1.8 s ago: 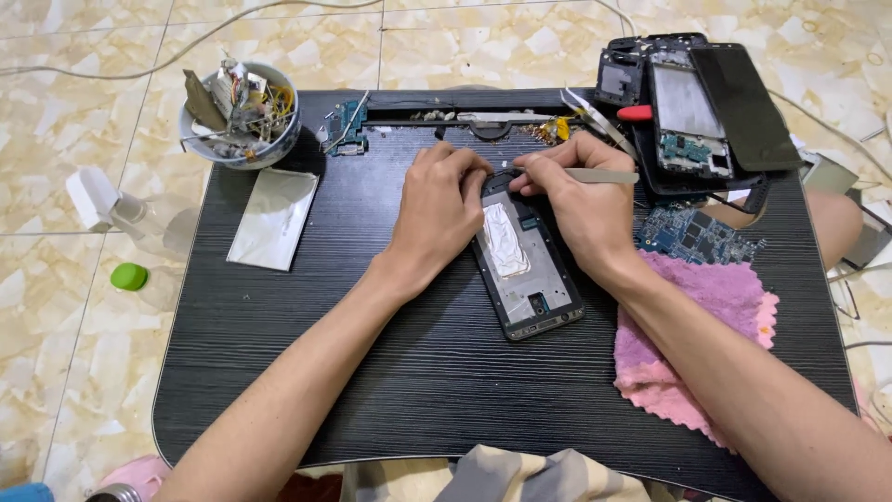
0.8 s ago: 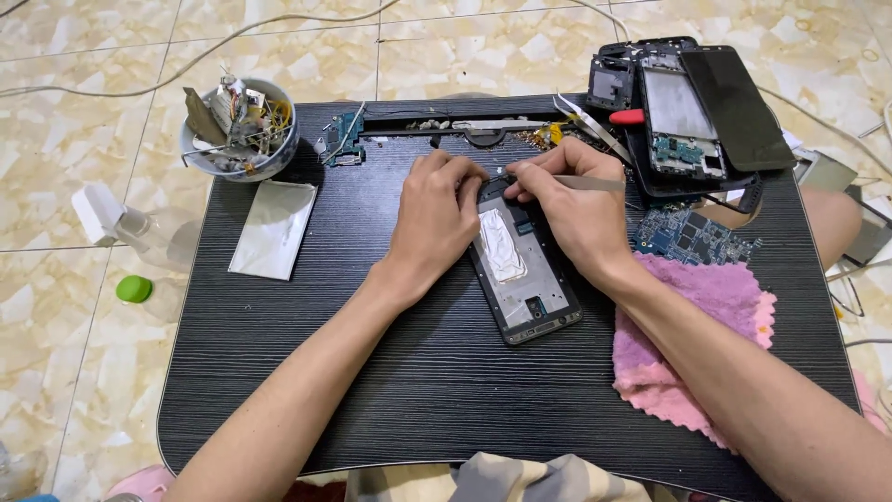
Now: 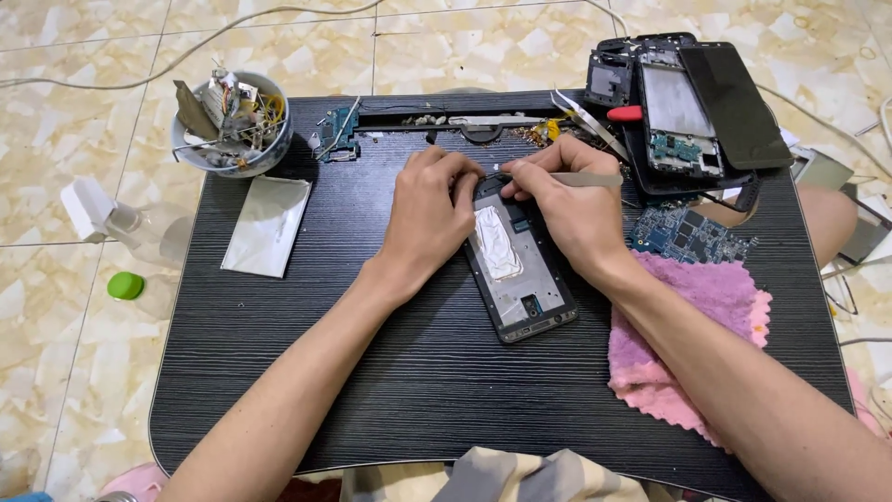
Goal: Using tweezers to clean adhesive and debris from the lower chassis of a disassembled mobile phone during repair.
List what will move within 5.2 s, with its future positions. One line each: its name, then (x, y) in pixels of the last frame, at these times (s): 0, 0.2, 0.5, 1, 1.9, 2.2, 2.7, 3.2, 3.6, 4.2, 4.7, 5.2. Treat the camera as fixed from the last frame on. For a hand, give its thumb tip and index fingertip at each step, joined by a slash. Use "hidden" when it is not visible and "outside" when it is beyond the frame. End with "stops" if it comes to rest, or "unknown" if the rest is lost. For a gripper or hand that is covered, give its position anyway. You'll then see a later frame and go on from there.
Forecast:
metal tweezers: (563, 177) (565, 176) (562, 178) (575, 171) (566, 170) (562, 176) (566, 174) (568, 170) (571, 163) (597, 140) stops
black phone chassis with silver plate: (514, 259) (514, 260) (514, 259) (509, 260) (508, 259) (508, 259) (513, 260) (512, 259) (506, 254) (475, 249) stops
left hand: (470, 176)/(481, 177) (471, 176)/(481, 176) (470, 175)/(480, 175) (471, 177)/(480, 173) (466, 154)/(461, 159) (453, 143)/(456, 151) (522, 203)/(484, 173) (544, 236)/(484, 181) (547, 243)/(491, 167) (527, 225)/(488, 169) stops
right hand: (518, 163)/(518, 180) (519, 162)/(519, 177) (514, 166)/(517, 181) (525, 158)/(530, 173) (516, 154)/(527, 168) (511, 173)/(525, 162) (518, 181)/(526, 164) (517, 181)/(526, 157) (522, 171)/(522, 157) (557, 144)/(558, 146) stops

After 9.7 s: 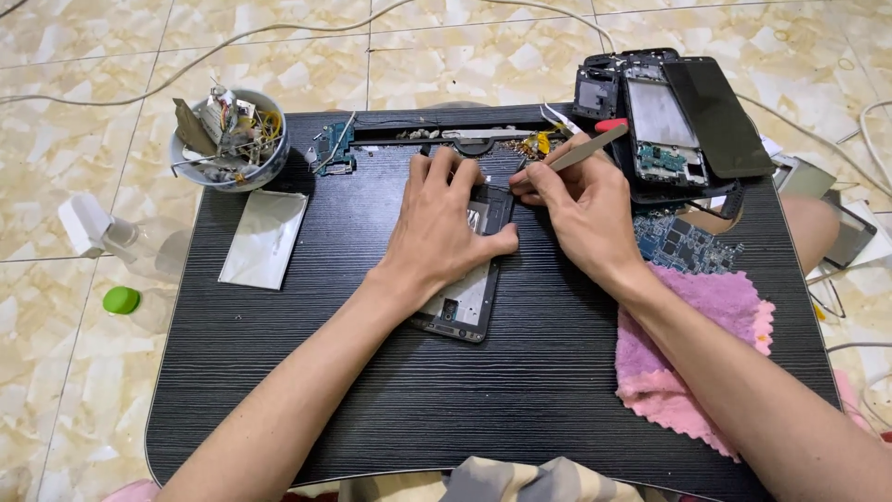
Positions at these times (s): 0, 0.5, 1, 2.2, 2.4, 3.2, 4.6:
left hand: (518, 229)/(478, 188) (519, 228)/(477, 189) (519, 229)/(476, 189) (519, 230)/(477, 188) (518, 230)/(476, 188) (518, 230)/(477, 187) (503, 209)/(480, 186)

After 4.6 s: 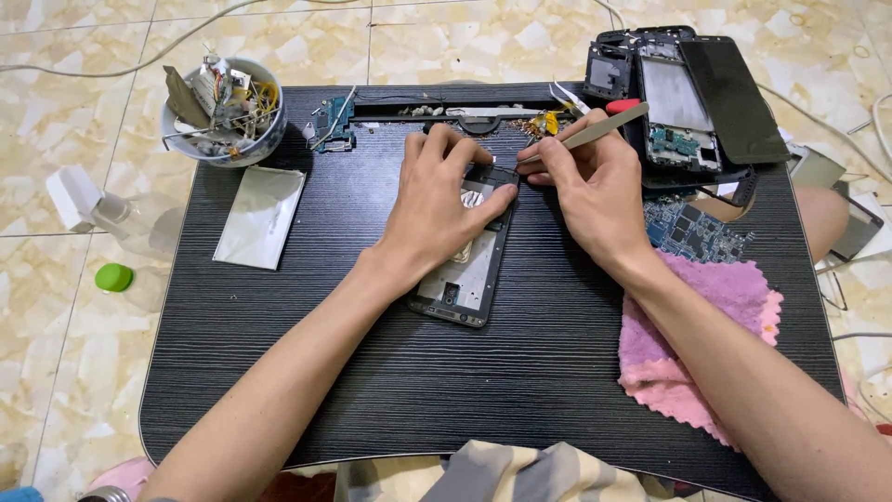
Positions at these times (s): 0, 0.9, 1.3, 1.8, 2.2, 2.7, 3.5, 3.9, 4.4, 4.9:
right hand: (545, 138)/(545, 144) (541, 159)/(542, 153) (541, 156)/(541, 152) (546, 148)/(549, 145) (545, 149)/(550, 144) (542, 156)/(546, 147) (546, 150)/(549, 146) (548, 146)/(550, 144) (551, 144)/(551, 145) (542, 139)/(543, 142)

